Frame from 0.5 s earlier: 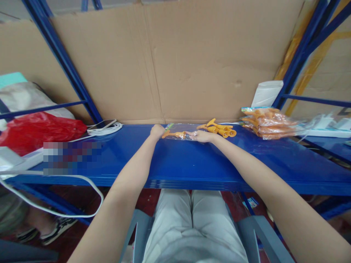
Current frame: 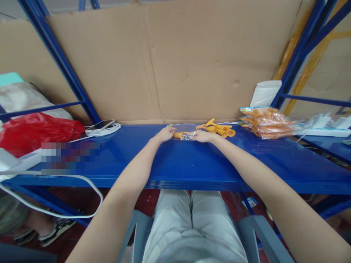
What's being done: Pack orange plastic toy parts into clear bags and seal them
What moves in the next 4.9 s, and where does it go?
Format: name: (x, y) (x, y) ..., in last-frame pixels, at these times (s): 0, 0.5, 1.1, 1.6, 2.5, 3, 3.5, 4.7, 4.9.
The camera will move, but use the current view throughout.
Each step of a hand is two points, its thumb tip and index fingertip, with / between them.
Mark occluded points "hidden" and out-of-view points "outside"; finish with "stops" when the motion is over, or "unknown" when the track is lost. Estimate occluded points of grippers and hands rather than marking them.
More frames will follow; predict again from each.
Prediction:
clear plastic bag with printed header: (179, 132) (177, 132) (174, 136) (175, 136) (170, 134) (171, 135) (175, 138) (179, 139) (179, 139)
orange plastic toy part: (175, 134) (173, 137) (171, 142) (169, 142) (164, 140) (164, 141) (170, 143) (173, 144) (173, 144)
orange plastic toy part: (214, 125) (214, 125) (214, 125) (212, 124) (203, 116) (194, 128) (188, 130) (186, 136) (186, 137)
left hand: (173, 131)/(177, 131) (174, 129)/(177, 129) (176, 130)/(176, 127) (173, 129)/(173, 127) (167, 129)/(168, 127) (168, 129)/(169, 127) (176, 129)/(178, 128) (183, 131)/(183, 129) (183, 132)/(184, 129)

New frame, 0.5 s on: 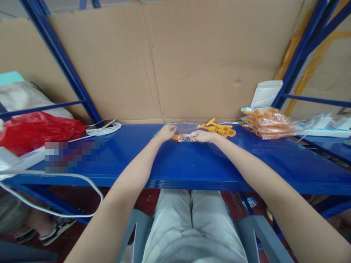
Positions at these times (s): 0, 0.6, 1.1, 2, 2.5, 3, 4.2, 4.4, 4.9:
clear plastic bag with printed header: (178, 132) (175, 136) (175, 136) (171, 134) (171, 134) (176, 137) (180, 139) stops
orange plastic toy part: (173, 137) (171, 142) (169, 142) (165, 140) (164, 140) (170, 143) (174, 144) stops
orange plastic toy part: (214, 125) (214, 125) (212, 124) (204, 115) (195, 128) (188, 130) (187, 136) stops
left hand: (174, 129)/(178, 129) (177, 129)/(176, 127) (173, 129)/(173, 127) (168, 128)/(168, 126) (169, 129)/(169, 127) (176, 129)/(178, 128) (183, 131)/(184, 129) stops

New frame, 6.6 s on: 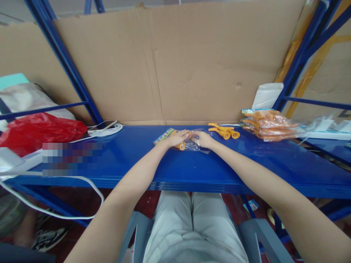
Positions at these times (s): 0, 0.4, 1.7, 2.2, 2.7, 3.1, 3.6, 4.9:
orange plastic toy part: (229, 133) (229, 133) (229, 133) (229, 133) (229, 133) hidden hidden (221, 118)
left hand: (189, 134)/(189, 131) (188, 134)/(189, 131) (188, 134)/(189, 132) (187, 134)/(188, 132) (187, 133)/(188, 132) (185, 133)/(185, 131) stops

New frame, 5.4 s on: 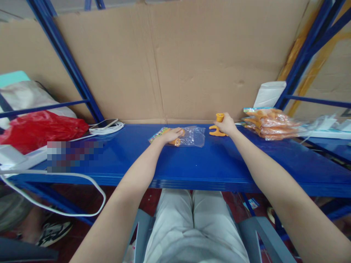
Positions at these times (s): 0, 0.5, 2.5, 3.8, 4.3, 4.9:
orange plastic toy part: (219, 122) (216, 123) (215, 123) (198, 133) (197, 135) (196, 135)
right hand: (214, 122)/(219, 117) (214, 129)/(212, 129) (211, 130)/(217, 129) (200, 139)/(203, 138) (195, 140)/(203, 140) (191, 142)/(201, 141)

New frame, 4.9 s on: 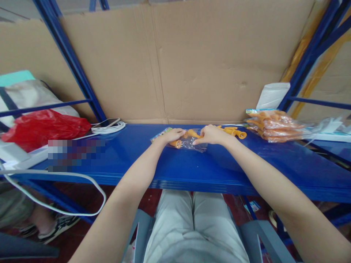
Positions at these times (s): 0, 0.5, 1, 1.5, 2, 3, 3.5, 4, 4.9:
orange plastic toy part: (174, 144) (173, 144) (174, 145) (174, 145) (174, 145) (175, 145) (166, 143) stops
left hand: (185, 131)/(186, 134) (185, 129)/(185, 133) (185, 130)/(187, 133) (186, 130)/(189, 130) (186, 132)/(190, 130) (188, 130)/(190, 126) (198, 134)/(195, 132) (195, 134)/(196, 134) (195, 132)/(196, 131)
right hand: (193, 143)/(203, 142) (191, 142)/(201, 140) (192, 141)/(202, 141) (198, 139)/(201, 137) (198, 140)/(198, 136) (198, 139)/(196, 134) (199, 140)/(191, 131) (198, 143)/(194, 137) (193, 146)/(194, 140)

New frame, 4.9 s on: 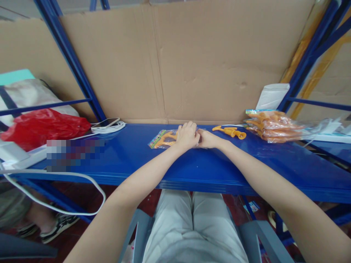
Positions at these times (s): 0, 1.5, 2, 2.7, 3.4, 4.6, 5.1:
clear plastic bag with printed header: (176, 139) (178, 138) (179, 140) (182, 138) (185, 136) stops
orange plastic toy part: (168, 143) (169, 143) (165, 142) (177, 141) (181, 141) hidden (181, 139)
orange plastic toy part: (170, 135) (175, 132) (178, 132) (182, 131) (185, 130) hidden (184, 128)
left hand: (195, 132)/(196, 131) (198, 131)/(199, 134) (190, 124)/(191, 126) (177, 135)/(178, 137) (181, 134)/(182, 136) unknown
right hand: (193, 146)/(194, 140) (196, 140)/(189, 139) (193, 142)/(191, 135) (191, 139)/(195, 135) (191, 141)/(186, 142) (193, 137)/(187, 138) (194, 138)/(188, 138)

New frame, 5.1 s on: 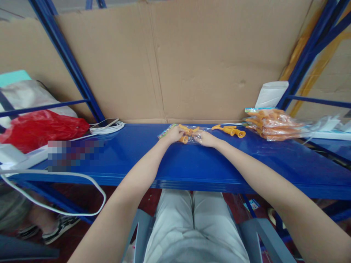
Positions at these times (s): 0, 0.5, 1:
orange plastic toy part: (235, 131) (228, 130) (220, 133)
right hand: (194, 137)/(187, 137) (223, 126)/(224, 125) (219, 130)/(215, 132)

